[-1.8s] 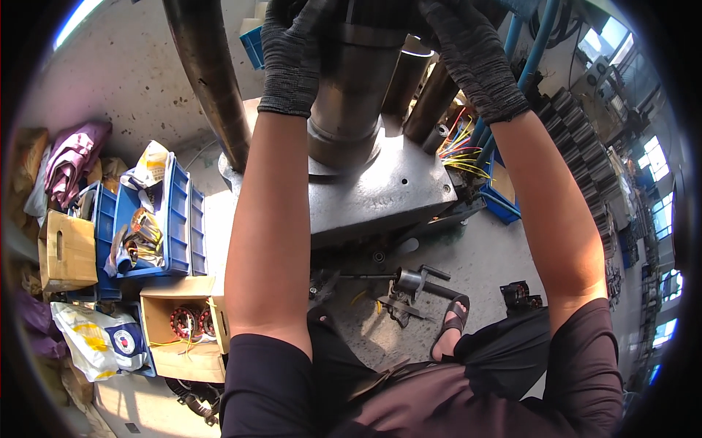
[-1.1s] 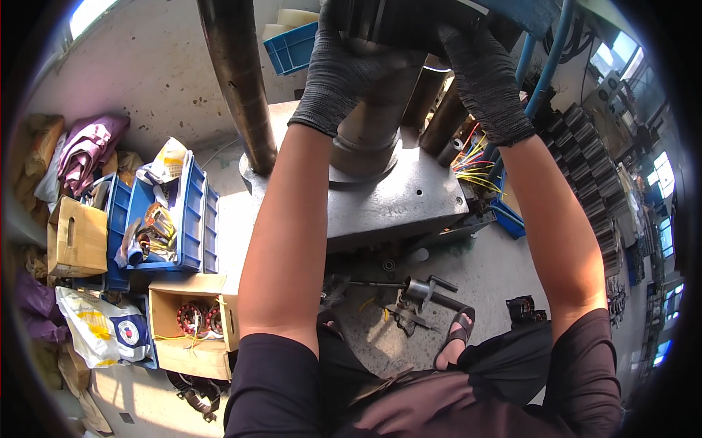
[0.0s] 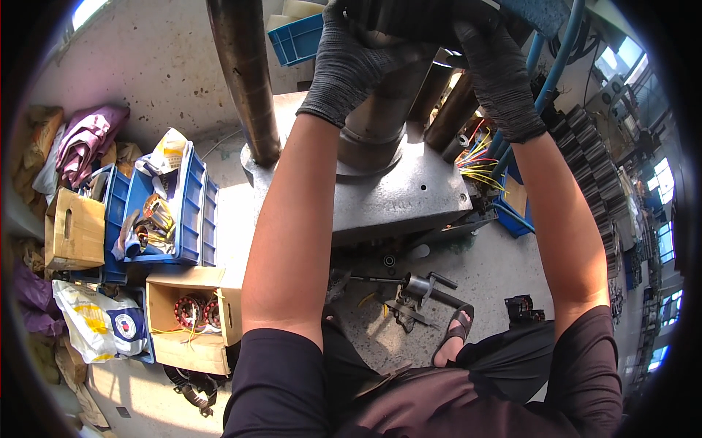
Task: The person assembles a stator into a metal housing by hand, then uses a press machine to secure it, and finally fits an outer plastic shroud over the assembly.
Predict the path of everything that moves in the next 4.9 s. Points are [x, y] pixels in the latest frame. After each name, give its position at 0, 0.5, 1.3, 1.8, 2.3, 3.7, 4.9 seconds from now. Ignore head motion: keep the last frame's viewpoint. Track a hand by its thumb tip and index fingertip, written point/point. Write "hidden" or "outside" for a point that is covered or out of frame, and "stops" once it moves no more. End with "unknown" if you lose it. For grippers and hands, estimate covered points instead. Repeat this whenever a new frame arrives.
blue press lever with ball knob: [519, 219] [519, 219] [519, 219] [519, 219] [519, 219] [545, 247] [541, 253]
left hand: [431, 39]/outside [437, 39]/outside [377, 17]/outside [353, 19]/[354, 5] [364, 17]/[357, 2] [356, 18]/[350, 5] [360, 19]/[351, 3]
right hand: [460, 18]/outside [460, 17]/outside [456, 23]/outside [451, 22]/outside [440, 29]/[445, 26] [574, 300]/[566, 292] [561, 313]/[555, 307]

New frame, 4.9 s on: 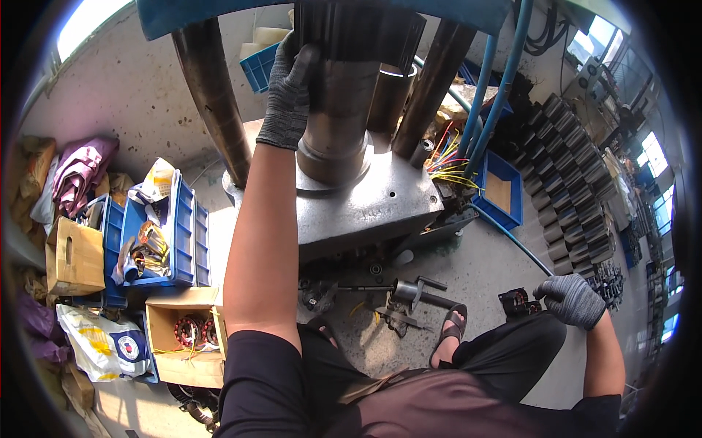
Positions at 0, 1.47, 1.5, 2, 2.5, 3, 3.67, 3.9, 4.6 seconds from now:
black finned motor housing: [359, 33] [367, 31] [363, 31] [362, 32] [333, 34] [324, 27] [350, 14] [443, 126] [456, 234]
blue press lever with ball knob: [518, 244] [534, 217] [535, 212] [533, 183] [526, 230] [529, 188] [526, 197] [526, 215] [538, 238]
left hand: [308, 48]/[304, 31] [363, 71]/[319, 30] [362, 72]/[318, 31] [359, 84]/[305, 33] [323, 72]/[267, 33] [320, 42]/[289, 0] [326, 49]/[325, 17] [417, 165]/[422, 137] [397, 232]/[422, 243]
right hand: [548, 300]/[541, 295] [588, 204]/[587, 191] [589, 191]/[588, 177] [571, 134]/[571, 117] [556, 251]/[562, 233] [561, 137]/[563, 130] [561, 155]/[561, 148] [565, 208]/[567, 191] [521, 254]/[501, 210]

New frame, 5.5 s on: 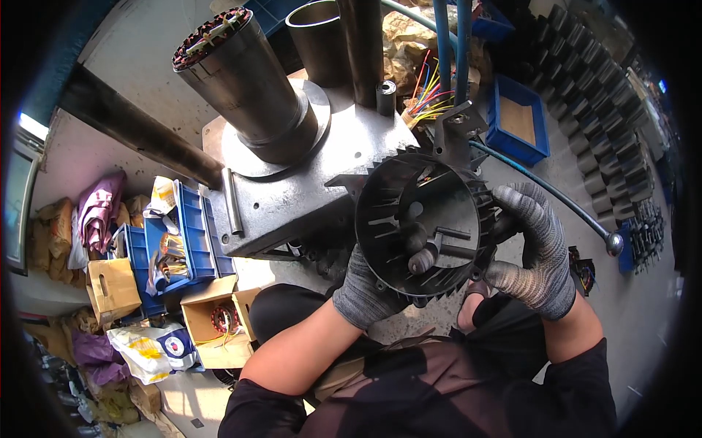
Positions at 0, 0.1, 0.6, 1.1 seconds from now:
black finned motor housing: [422, 224] [420, 229] [424, 238] [423, 237]
left hand: [387, 209]/[426, 205] [389, 210]/[428, 208] [393, 210]/[434, 211] [409, 229]/[412, 213]
right hand: [480, 284]/[494, 195] [476, 289]/[494, 200] [484, 304]/[498, 209] [490, 298]/[498, 207]

